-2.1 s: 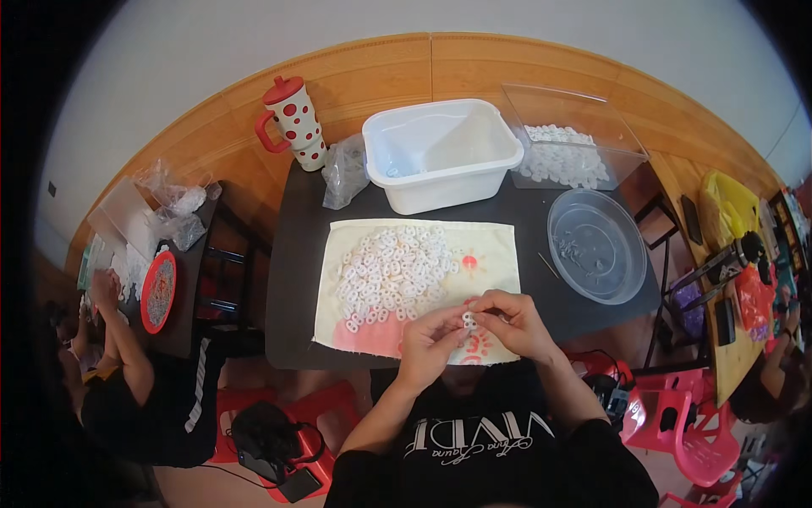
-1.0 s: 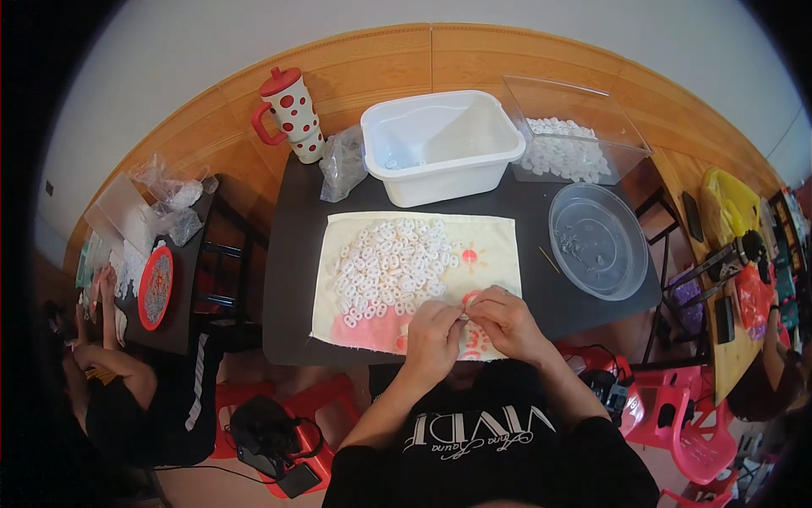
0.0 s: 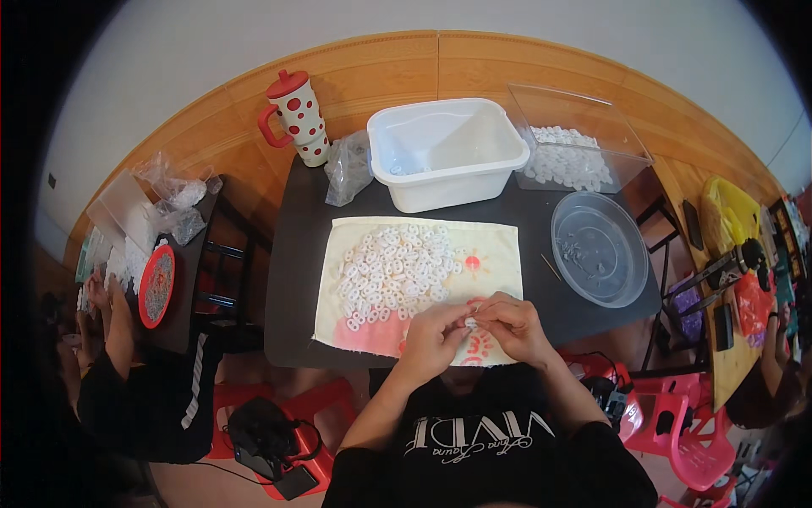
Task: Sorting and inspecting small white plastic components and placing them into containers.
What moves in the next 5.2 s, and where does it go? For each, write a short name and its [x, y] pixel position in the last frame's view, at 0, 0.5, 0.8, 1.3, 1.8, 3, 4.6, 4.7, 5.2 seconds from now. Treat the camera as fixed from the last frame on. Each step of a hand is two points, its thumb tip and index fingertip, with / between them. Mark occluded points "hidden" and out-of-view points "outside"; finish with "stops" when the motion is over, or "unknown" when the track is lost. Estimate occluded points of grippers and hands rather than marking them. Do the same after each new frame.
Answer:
right hand: [485, 324]/[480, 320] [483, 323]/[481, 317] [484, 324]/[479, 319] [485, 324]/[478, 321] [483, 324]/[479, 320] [482, 326]/[473, 321] [490, 332]/[482, 323] [531, 281]/[525, 275] [478, 263]/[475, 257]

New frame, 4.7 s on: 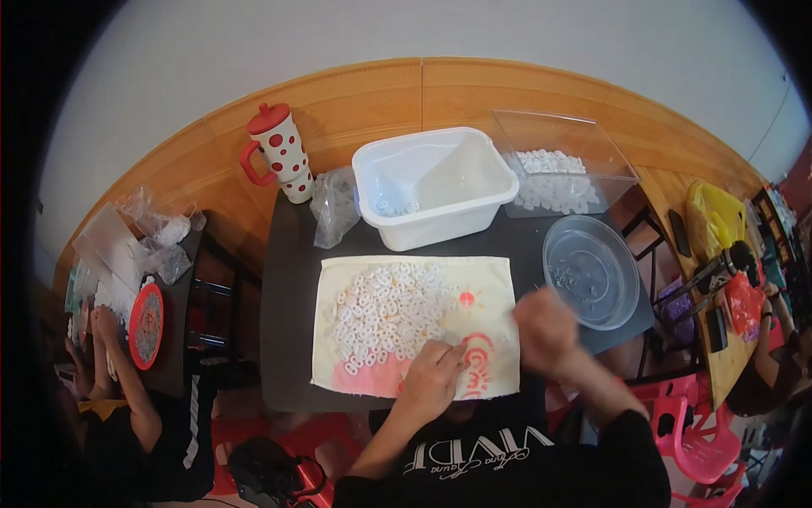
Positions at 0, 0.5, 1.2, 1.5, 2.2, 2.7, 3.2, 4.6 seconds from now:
left hand: [462, 365]/[465, 353] [462, 366]/[470, 354] [463, 362]/[466, 353] [450, 351]/[450, 341] [450, 352]/[450, 338] [453, 352]/[456, 339] [459, 354]/[459, 335] [459, 359]/[458, 339]
right hand: [528, 314]/[523, 310] [473, 297]/[470, 291] [467, 290]/[467, 285] [459, 347]/[460, 344] [581, 283]/[580, 281] [582, 278]/[579, 274] [474, 345]/[471, 343] [469, 349]/[465, 347]

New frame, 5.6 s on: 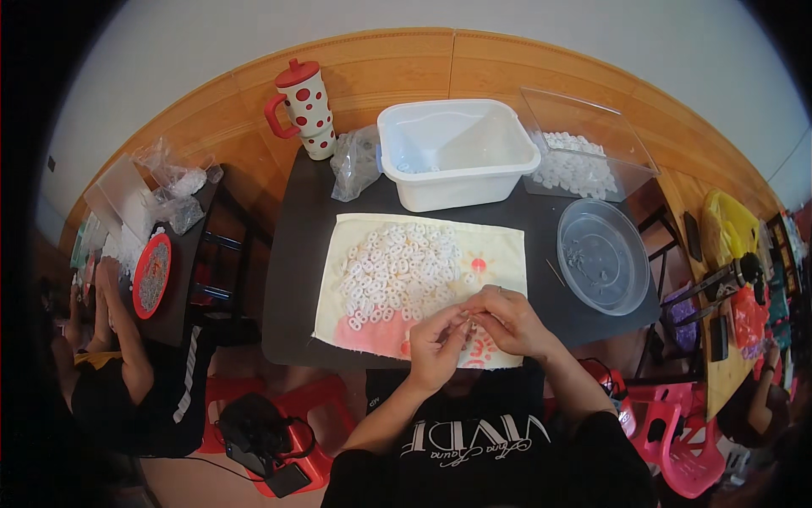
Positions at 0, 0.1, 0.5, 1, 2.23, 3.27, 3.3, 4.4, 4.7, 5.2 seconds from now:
small white plastic component: [469, 321] [469, 322] [462, 315] [461, 316] [469, 319] [468, 324] [467, 324] hidden hidden [580, 127]
left hand: [466, 324]/[468, 306] [465, 323]/[467, 306] [454, 319]/[456, 309] [453, 321]/[454, 309] [465, 330]/[466, 304] [460, 329]/[467, 316] [459, 330]/[467, 317] [455, 342]/[460, 337] [456, 336]/[463, 326] [468, 335]/[474, 321]
right hand: [475, 317]/[466, 308] [481, 313]/[472, 300] [482, 279]/[477, 271] [493, 304]/[488, 295] [478, 318]/[473, 314] [484, 325]/[477, 319] [484, 326]/[477, 320] [479, 348]/[477, 339] [481, 342]/[475, 334] [592, 150]/[591, 149]

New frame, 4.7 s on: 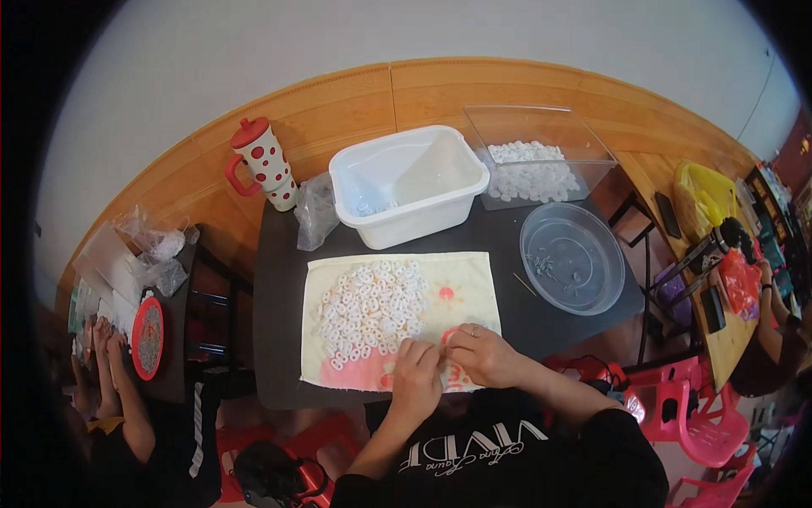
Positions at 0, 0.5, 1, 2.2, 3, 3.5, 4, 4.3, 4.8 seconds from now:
small white plastic component: hidden hidden hidden [435, 338] [424, 341] [454, 339] stops
left hand: [436, 361]/[441, 352] [447, 359]/[450, 345] [454, 362]/[459, 347] [431, 343]/[428, 332] [424, 346]/[422, 333] [447, 349]/[453, 338] [440, 345]/[445, 336] [451, 344]/[455, 328] [448, 341]/[453, 331]
right hand: [461, 364]/[453, 357] [538, 158]/[536, 157] [436, 310]/[431, 299] [443, 338]/[443, 330] [444, 298]/[447, 296] [459, 333]/[457, 329] [463, 335]/[461, 329] [463, 337]/[459, 330] [558, 271]/[552, 265]

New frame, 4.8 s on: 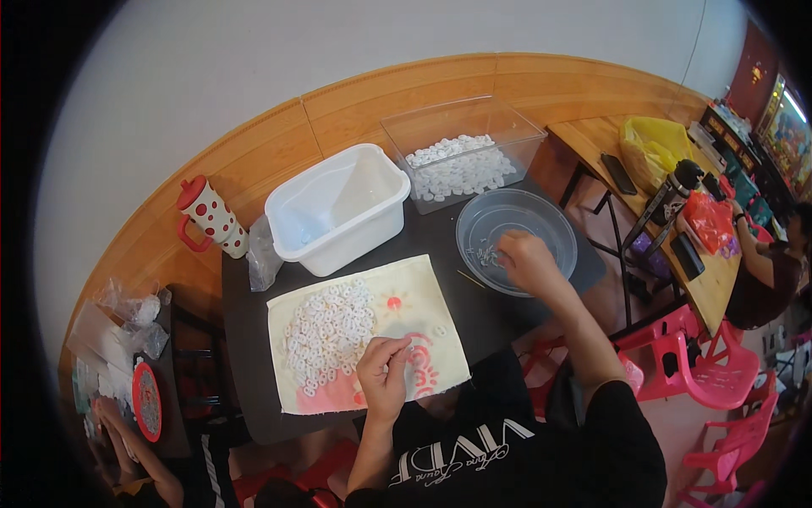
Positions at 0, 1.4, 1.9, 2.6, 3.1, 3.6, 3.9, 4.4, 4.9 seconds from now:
left hand: [405, 350]/[407, 339] [399, 350]/[400, 342] [399, 351]/[399, 342] [398, 352]/[400, 346] stops
right hand: [504, 258]/[497, 254] [413, 347]/[410, 344] [414, 344]/[412, 343] [413, 347]/[412, 345] [414, 349]/[411, 346] [412, 353]/[413, 353] [410, 354]/[412, 353] [411, 348]/[407, 340] [408, 346]/[403, 343]

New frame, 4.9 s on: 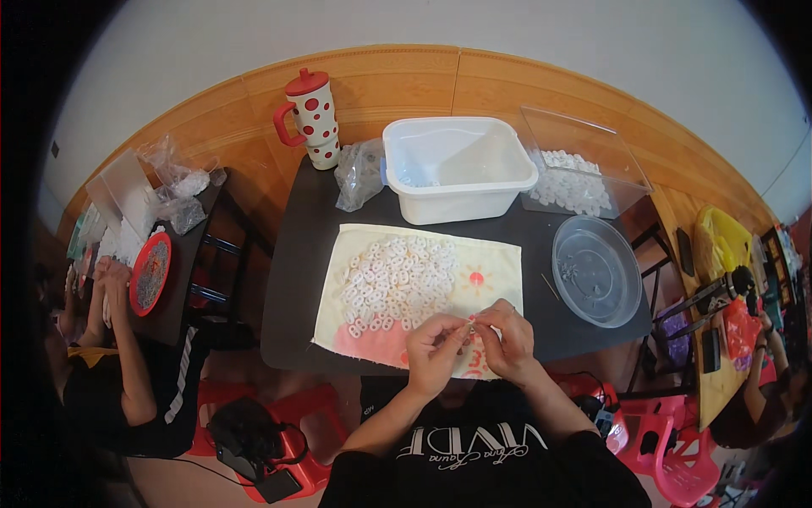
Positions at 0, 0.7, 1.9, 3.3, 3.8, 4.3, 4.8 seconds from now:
small white plastic component: [471, 328] [453, 316] [464, 319] [472, 322] stops
left hand: [466, 327]/[468, 327] [446, 318]/[449, 309] [457, 322]/[460, 312] [466, 331]/[468, 311] [462, 330]/[469, 312] [459, 332]/[467, 318] [465, 336]/[472, 316]

